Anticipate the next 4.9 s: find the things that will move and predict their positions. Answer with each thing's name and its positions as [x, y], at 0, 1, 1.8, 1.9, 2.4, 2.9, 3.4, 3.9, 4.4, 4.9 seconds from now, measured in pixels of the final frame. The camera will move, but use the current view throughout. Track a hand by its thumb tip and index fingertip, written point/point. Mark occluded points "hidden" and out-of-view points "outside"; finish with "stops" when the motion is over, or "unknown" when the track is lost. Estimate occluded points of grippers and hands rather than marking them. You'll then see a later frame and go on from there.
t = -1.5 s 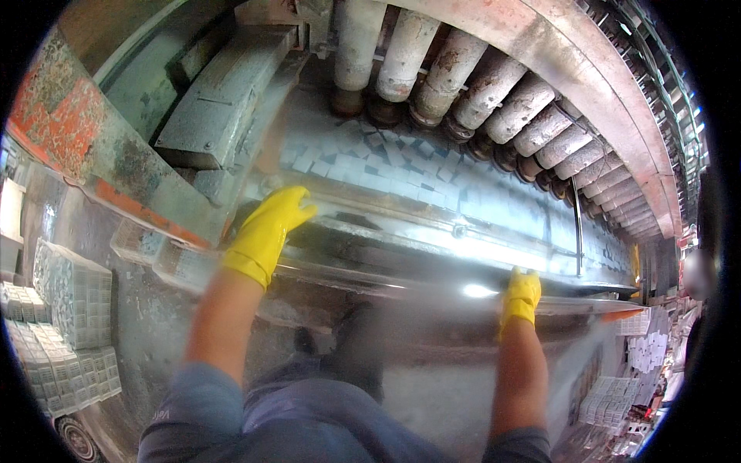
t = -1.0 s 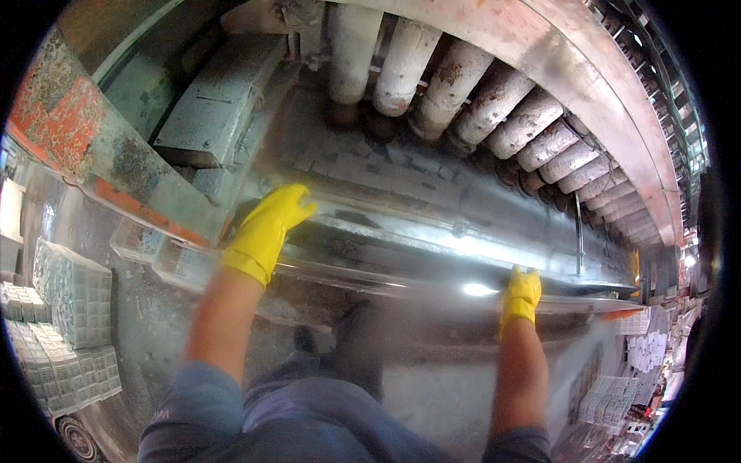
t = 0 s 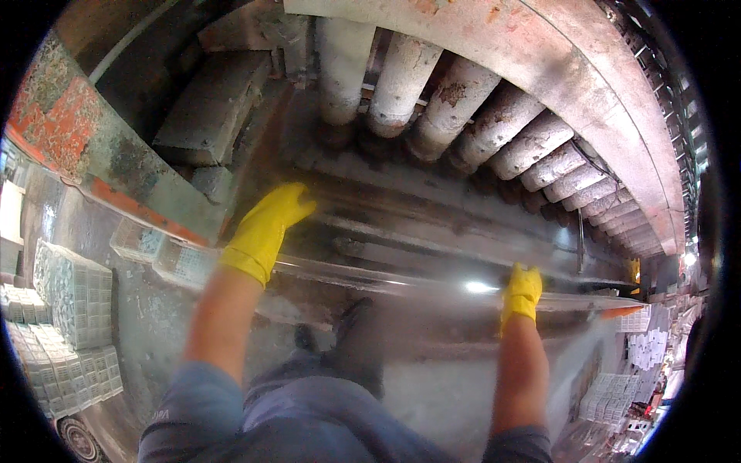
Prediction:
left hand: [311, 204]/[301, 187] [320, 170]/[310, 157] [313, 200]/[304, 184] [313, 204]/[304, 187] [283, 155]/[277, 144] [269, 178]/[264, 167] [280, 193]/[271, 183] [301, 237]/[295, 211] [301, 258]/[291, 235] [303, 225]/[292, 204]
right hand: [516, 262]/[531, 265] [518, 228]/[529, 234] [516, 258]/[529, 263] [516, 262]/[529, 266] [515, 271]/[528, 274] [512, 294]/[523, 295] [510, 308]/[522, 308] [509, 310]/[521, 311] [511, 304]/[522, 307] [516, 282]/[529, 283]

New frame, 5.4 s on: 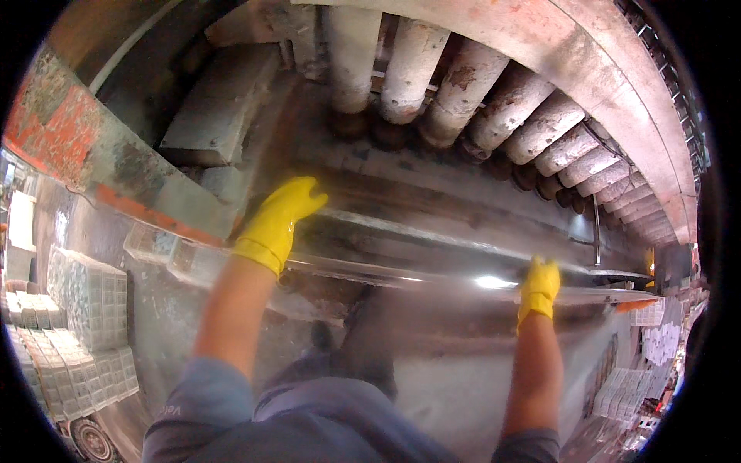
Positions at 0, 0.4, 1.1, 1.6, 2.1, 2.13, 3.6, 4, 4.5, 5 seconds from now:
left hand: [324, 197]/[313, 180] [326, 190]/[315, 175] [332, 162]/[321, 150] [332, 163]/[320, 151] [326, 184]/[315, 170] [326, 186]/[315, 171] [316, 236]/[306, 218] [314, 249]/[304, 229] [313, 259]/[306, 239] [318, 229]/[309, 209]
right hand: [534, 254]/[546, 256] [535, 246]/[547, 251] [536, 218]/[546, 226] [536, 222]/[544, 228] [534, 241]/[545, 248] [534, 243]/[546, 248] [533, 286]/[546, 286] [532, 299]/[544, 300] [531, 304]/[544, 305] [534, 279]/[547, 281]

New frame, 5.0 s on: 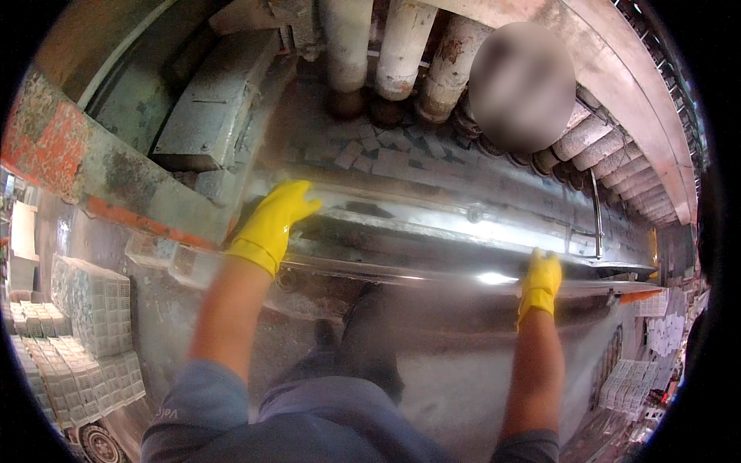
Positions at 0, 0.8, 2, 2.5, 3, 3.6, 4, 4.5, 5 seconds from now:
left hand: [317, 203]/[308, 185] [321, 185]/[311, 168] [328, 148]/[318, 133] [333, 144]/[322, 130] [331, 168]/[319, 153] [322, 186]/[313, 169] [322, 194]/[313, 176] [317, 216]/[307, 198] [312, 227]/[302, 209]
right hand: [535, 249]/[549, 252] [535, 231]/[549, 235] [530, 199]/[543, 201] [533, 194]/[545, 200] [536, 215]/[548, 220] [536, 233]/[547, 237] [536, 241]/[549, 245] [536, 261]/[548, 262] [530, 269]/[545, 272]

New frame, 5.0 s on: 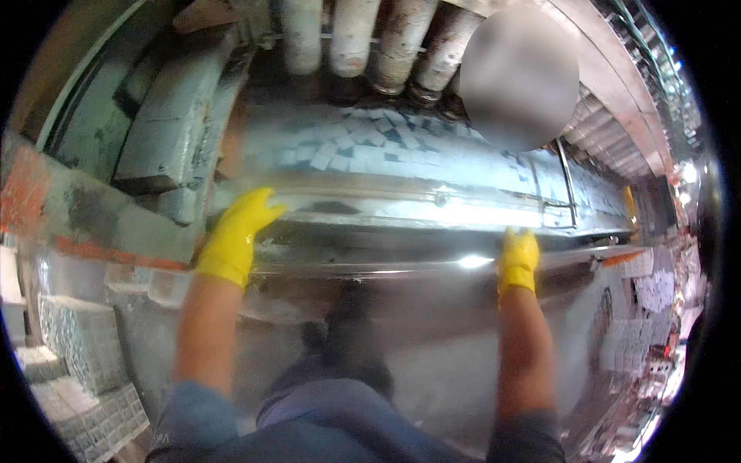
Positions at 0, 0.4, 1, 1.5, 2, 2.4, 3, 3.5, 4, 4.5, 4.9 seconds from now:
left hand: [281, 207]/[269, 191] [281, 203]/[269, 187] [281, 172]/[272, 159] [285, 162]/[274, 149] [287, 143]/[277, 134] [290, 128]/[280, 120] [286, 133]/[275, 123] [286, 138]/[275, 125] [295, 155]/[281, 132] [294, 158]/[285, 137] [276, 144]/[277, 127]
right hand: [506, 227]/[522, 229] [507, 223]/[523, 227] [505, 194]/[520, 198] [503, 184]/[518, 189] [500, 176]/[515, 177] [497, 149]/[510, 158] [495, 151]/[509, 158] [499, 174]/[514, 181] [498, 188]/[514, 192] [502, 204]/[517, 208] [503, 206]/[517, 209]

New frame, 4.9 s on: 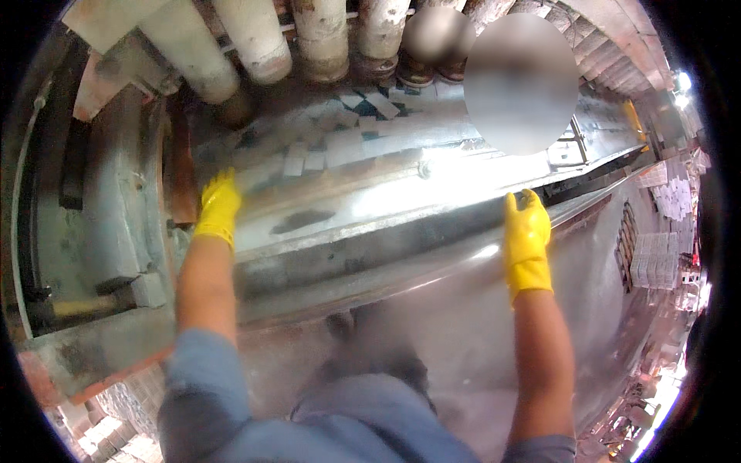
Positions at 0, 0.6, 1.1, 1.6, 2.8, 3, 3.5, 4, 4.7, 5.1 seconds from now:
left hand: [234, 188]/[228, 168] [235, 201]/[224, 177] [244, 299]/[237, 268] [214, 278]/[201, 262] [181, 228]/[170, 225] [182, 217]/[171, 219] [184, 201]/[172, 203] [186, 213]/[175, 213] [187, 238]/[179, 237] [192, 248]/[182, 246]
right hand: [510, 194]/[527, 190] [510, 194]/[529, 191] [508, 187]/[530, 184] [502, 163]/[529, 164] [509, 159]/[511, 153] [507, 146]/[511, 141] [507, 134]/[508, 133] [508, 142]/[516, 143] [518, 173]/[526, 167] [522, 185]/[531, 178]

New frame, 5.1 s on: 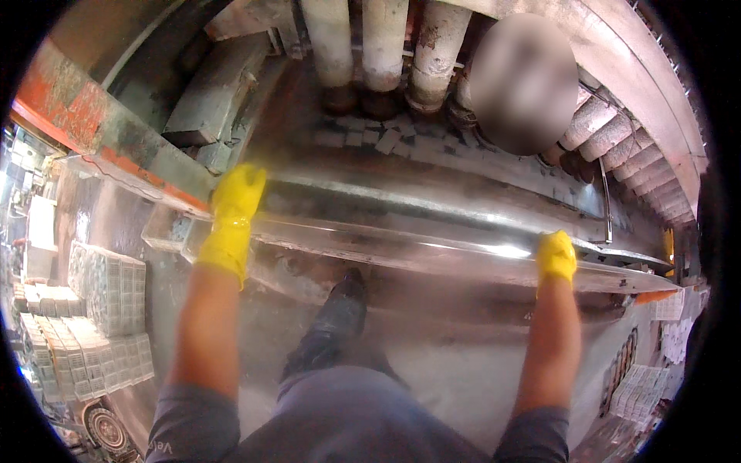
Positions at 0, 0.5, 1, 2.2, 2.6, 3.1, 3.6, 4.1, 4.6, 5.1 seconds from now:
left hand: [262, 171]/[252, 168] [257, 191]/[248, 185] [258, 197]/[251, 193] [249, 184]/[239, 183] [253, 180]/[241, 177] [260, 160]/[249, 157] [267, 138]/[258, 138] [271, 130]/[260, 128] [273, 123]/[262, 125] [262, 151]/[251, 149]
right hand: [540, 241]/[550, 239] [532, 275]/[542, 260] [532, 276]/[536, 264] [541, 248]/[549, 253] [539, 248]/[552, 251] [542, 232]/[549, 229] [543, 215]/[549, 214] [546, 204]/[545, 200] [542, 199]/[543, 197] [543, 221]/[551, 223]

